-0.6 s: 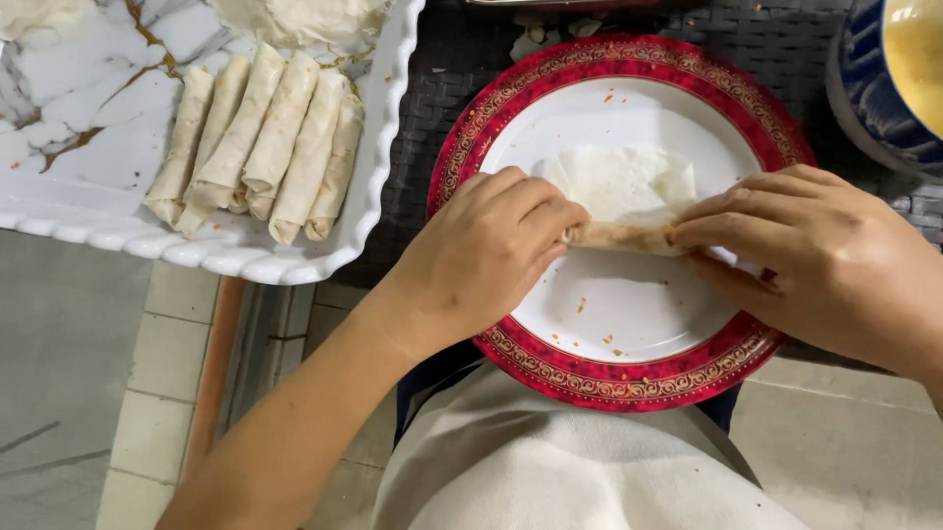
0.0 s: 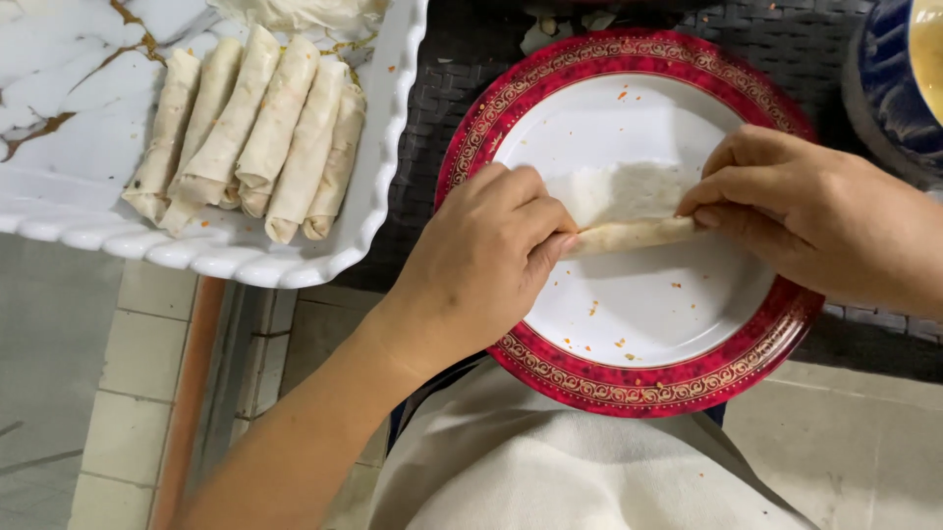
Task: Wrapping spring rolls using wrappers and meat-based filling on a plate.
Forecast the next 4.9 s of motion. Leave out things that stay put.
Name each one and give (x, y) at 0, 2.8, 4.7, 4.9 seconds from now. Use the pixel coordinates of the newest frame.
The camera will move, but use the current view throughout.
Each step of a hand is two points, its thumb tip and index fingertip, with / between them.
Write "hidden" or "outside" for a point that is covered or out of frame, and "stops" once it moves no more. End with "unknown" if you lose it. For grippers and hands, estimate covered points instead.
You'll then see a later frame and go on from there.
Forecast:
rolled spring roll: (631, 234) (653, 242) stops
left hand: (574, 244)/(565, 240) (720, 419)/(674, 246) (727, 386)/(682, 240) (727, 384)/(683, 244)
right hand: (710, 224)/(690, 207) (786, 215)/(760, 190) unknown

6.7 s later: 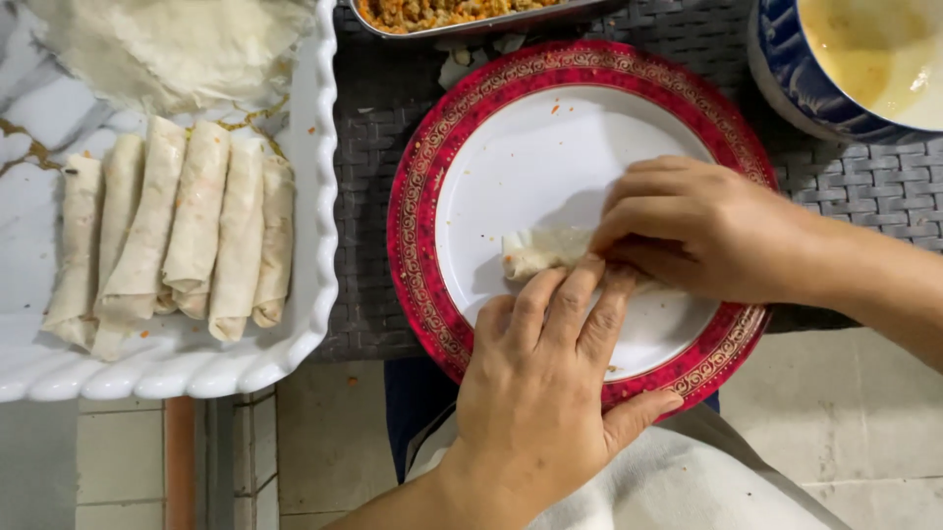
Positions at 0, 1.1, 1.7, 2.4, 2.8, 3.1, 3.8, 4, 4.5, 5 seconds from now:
rolled spring roll: (592, 265) (604, 244) (618, 224) (571, 254) (255, 315) (78, 294) (62, 272) (65, 265) (96, 261) (96, 261)
round spring roll wrapper: hidden hidden hidden hidden hidden hidden hidden hidden (12, 93) (119, 14)
left hand: (682, 404)/(615, 270) (563, 245)/(557, 235) (599, 261)/(603, 204) (518, 334)/(503, 268) (212, 395)/(179, 349) (46, 338)/(35, 335) (82, 314)/(52, 304) (89, 307)/(57, 305) (85, 289)/(50, 262) (205, 84)/(181, 57)
right hand: (626, 248)/(615, 222) (654, 243)/(646, 219) (664, 229)/(620, 197) (594, 273)/(557, 236) (284, 288)/(255, 279) (50, 197)/(48, 189) (100, 51)/(110, 33) (265, 87)/(234, 40) (311, 39)/(306, 17) (319, 42)/(310, 14)

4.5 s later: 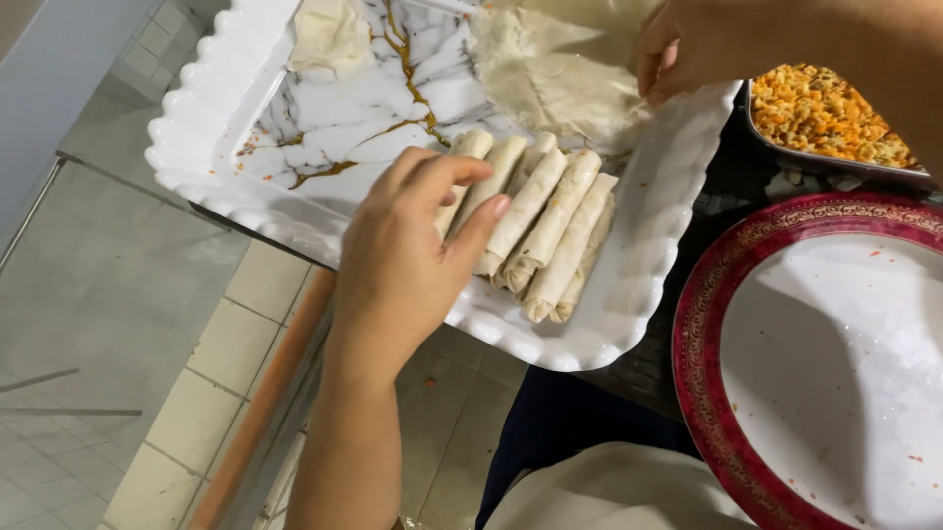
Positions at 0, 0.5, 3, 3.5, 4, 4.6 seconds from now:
round spring roll wrapper: (575, 71) (618, 49) hidden hidden (921, 288) (858, 333)
left hand: (500, 202)/(484, 175) (610, 109)/(610, 86) unknown

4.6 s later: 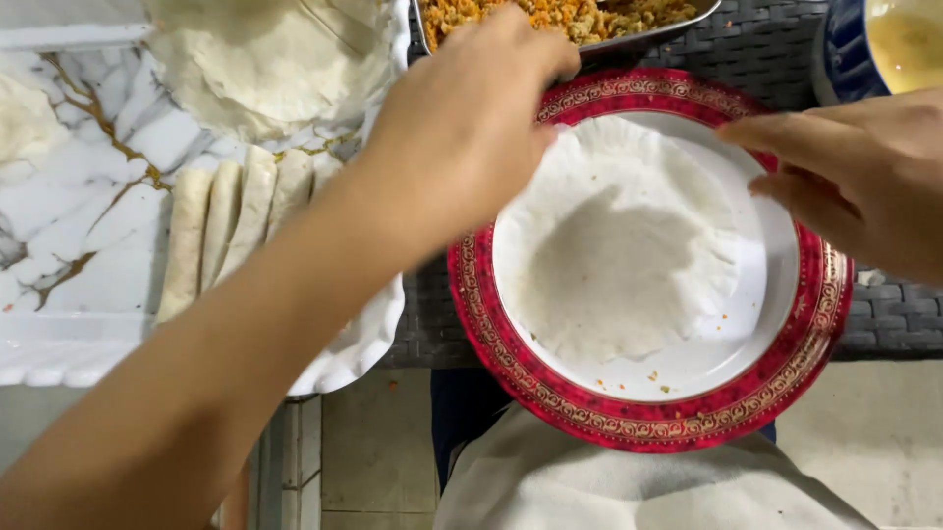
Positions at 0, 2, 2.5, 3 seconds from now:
left hand: (563, 136)/(572, 79) (623, 354)/(608, 323) (603, 366)/(597, 338) (596, 360)/(584, 334)

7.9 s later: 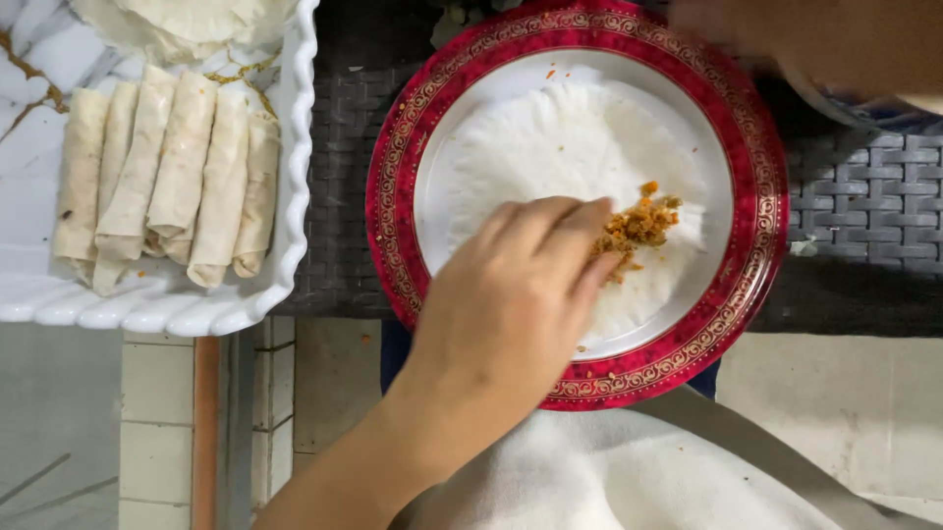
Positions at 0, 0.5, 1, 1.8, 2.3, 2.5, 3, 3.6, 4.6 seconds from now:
round spring roll wrapper: (575, 199) (575, 199) (575, 199) (575, 199) (575, 199) (548, 198) (545, 186) (543, 184) (553, 206)
portion of meat and carrot filling: (626, 233) (601, 248) (574, 261) (556, 256) (554, 256) (557, 256) (563, 250) hidden hidden
left hand: (610, 269)/(596, 206) (601, 294)/(573, 246) (575, 314)/(547, 232) (528, 293)/(509, 244) (533, 283)/(514, 240) (508, 262)/(518, 237) (558, 296)/(542, 288) (519, 259)/(502, 256) (557, 290)/(535, 256)
right hand: (674, 102)/(655, 62) (655, 255)/(601, 209) (637, 251)/(594, 200) (648, 242)/(612, 219) (638, 226)/(611, 196) (665, 272)/(632, 247) (631, 264)/(604, 225) (638, 184)/(613, 155) (614, 271)/(585, 238)

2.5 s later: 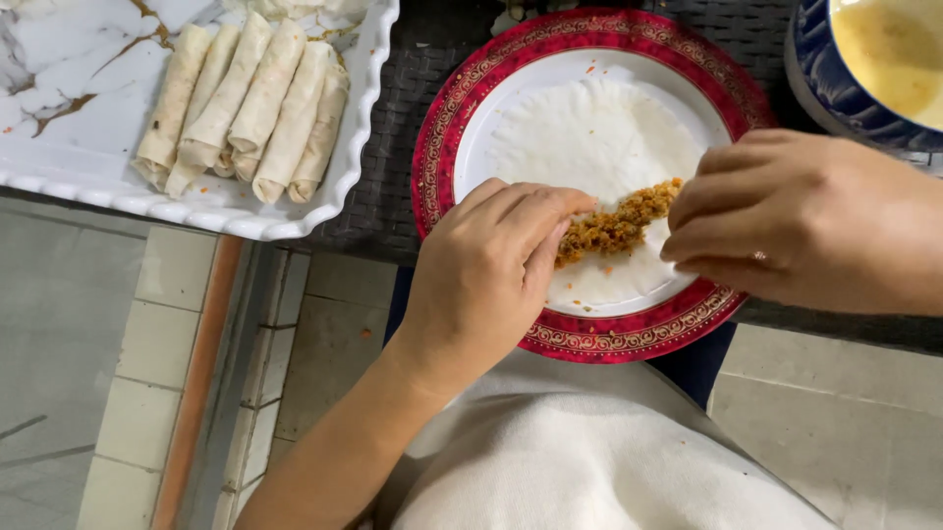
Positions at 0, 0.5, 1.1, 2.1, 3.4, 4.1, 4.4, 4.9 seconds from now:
round spring roll wrapper: (601, 188) (599, 179) (597, 178) (601, 201) (603, 202) (615, 206) (612, 179) (639, 174)
left hand: (566, 227)/(580, 204) (602, 268)/(590, 258) (572, 231)/(559, 225) (599, 269)/(583, 236) (599, 267)/(599, 241) (611, 265)/(609, 223) (630, 247)/(636, 239) (636, 247)/(685, 231)
right hand: (695, 269)/(669, 242) (666, 258)/(645, 221) (680, 189)/(661, 162) (650, 262)/(625, 233) (633, 242)/(618, 221) (668, 255)/(652, 232) (696, 252)/(679, 218) (729, 266)/(735, 240)

